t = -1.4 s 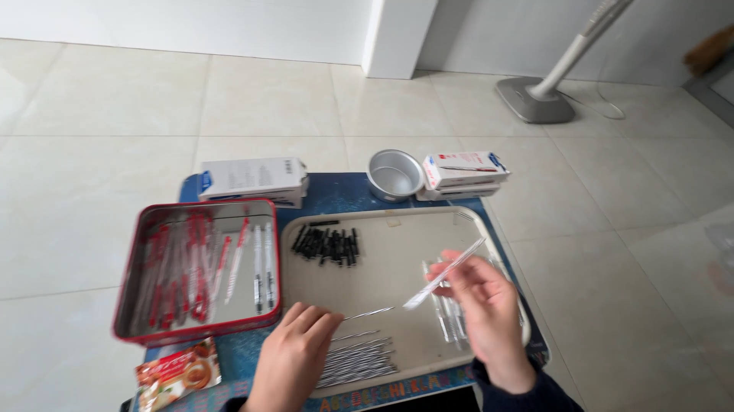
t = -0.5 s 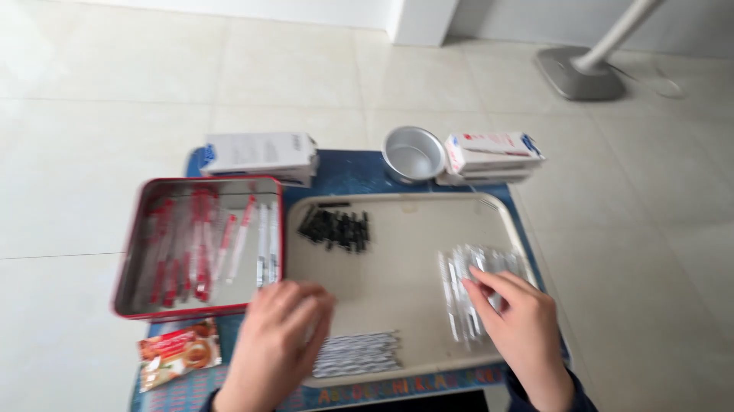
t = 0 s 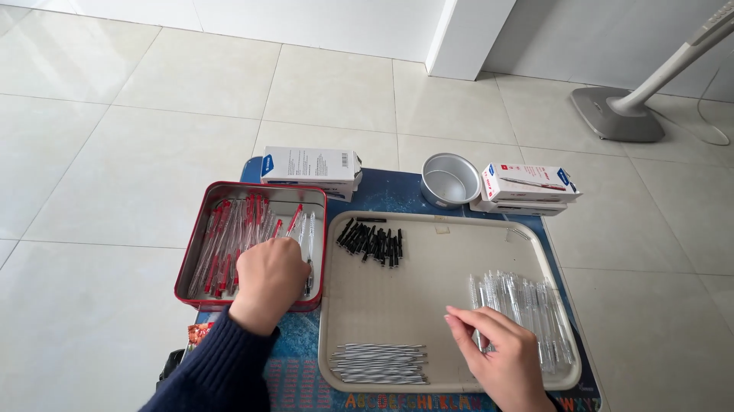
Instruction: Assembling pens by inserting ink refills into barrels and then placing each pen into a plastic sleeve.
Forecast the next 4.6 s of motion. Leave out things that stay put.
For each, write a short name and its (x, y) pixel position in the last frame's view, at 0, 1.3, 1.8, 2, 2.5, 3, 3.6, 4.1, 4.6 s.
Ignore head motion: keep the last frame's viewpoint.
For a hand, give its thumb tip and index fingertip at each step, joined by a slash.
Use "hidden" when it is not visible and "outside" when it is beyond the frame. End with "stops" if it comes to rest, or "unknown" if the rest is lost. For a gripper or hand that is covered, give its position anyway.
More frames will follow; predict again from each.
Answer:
clear pen barrel: (303, 243) (465, 339) (462, 327) (462, 320) (463, 329) (565, 292) (525, 320) hidden hidden
black pen cap: hidden (422, 348) (396, 327) (379, 296) hidden hidden hidden hidden hidden
clear pen barrel: (312, 240) (312, 240) (312, 240) (312, 240) (312, 240) (312, 240) (312, 240) (311, 238) (473, 372)
left hand: (288, 269)/(288, 274) (414, 357)/(409, 350) (381, 331)/(380, 325) (372, 317)/(373, 315) (410, 324)/(410, 310) (387, 335)/(387, 330) (390, 341)/(386, 340) (294, 264)/(301, 267) (426, 376)/(427, 368)
right hand: (450, 323)/(447, 313) (458, 344)/(457, 338) (468, 332)/(466, 318) (476, 324)/(471, 312) (454, 332)/(446, 328) (560, 310)/(559, 287) (522, 324)/(530, 315) (536, 317)/(545, 311) (444, 375)/(429, 345)

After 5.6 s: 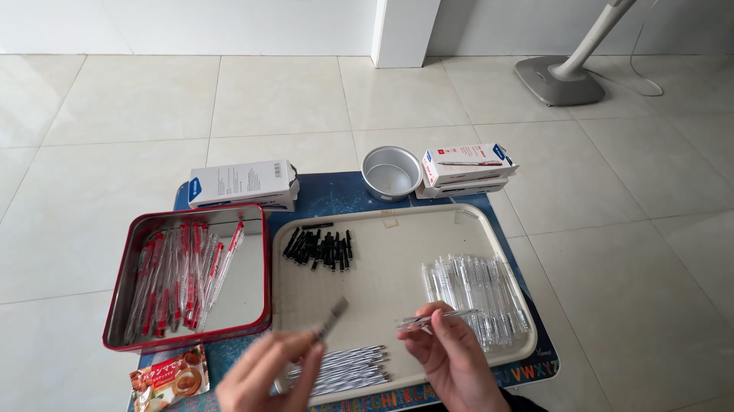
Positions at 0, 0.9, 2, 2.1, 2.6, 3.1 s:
clear pen barrel: (442, 317) (403, 337) (397, 313) (400, 307) (424, 298) (471, 270)
thin ink refill: hidden hidden hidden hidden (372, 329) (384, 305)
left hand: (322, 343)/(321, 338) (367, 358)/(371, 352) (334, 327)/(335, 317) (335, 328)/(336, 318) (347, 339)/(345, 327) (359, 329)/(355, 338)
right hand: (435, 316)/(420, 314) (376, 353)/(377, 324) (388, 318)/(384, 315) (389, 317)/(384, 315) (402, 317)/(428, 268) (455, 298)/(465, 264)

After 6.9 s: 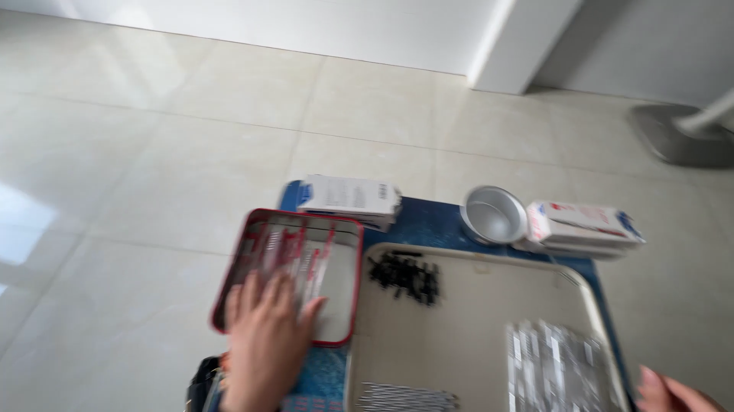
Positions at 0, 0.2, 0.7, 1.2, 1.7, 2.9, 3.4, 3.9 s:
thin ink refill: hidden hidden hidden hidden hidden (376, 362) (387, 358) (391, 360)
left hand: (323, 303)/(293, 279) (300, 335)/(301, 327) (365, 380)/(390, 375) (411, 404)/(385, 408) (409, 389)/(401, 379) (356, 358)/(357, 368) (367, 350)/(368, 366) (370, 353)/(370, 368)

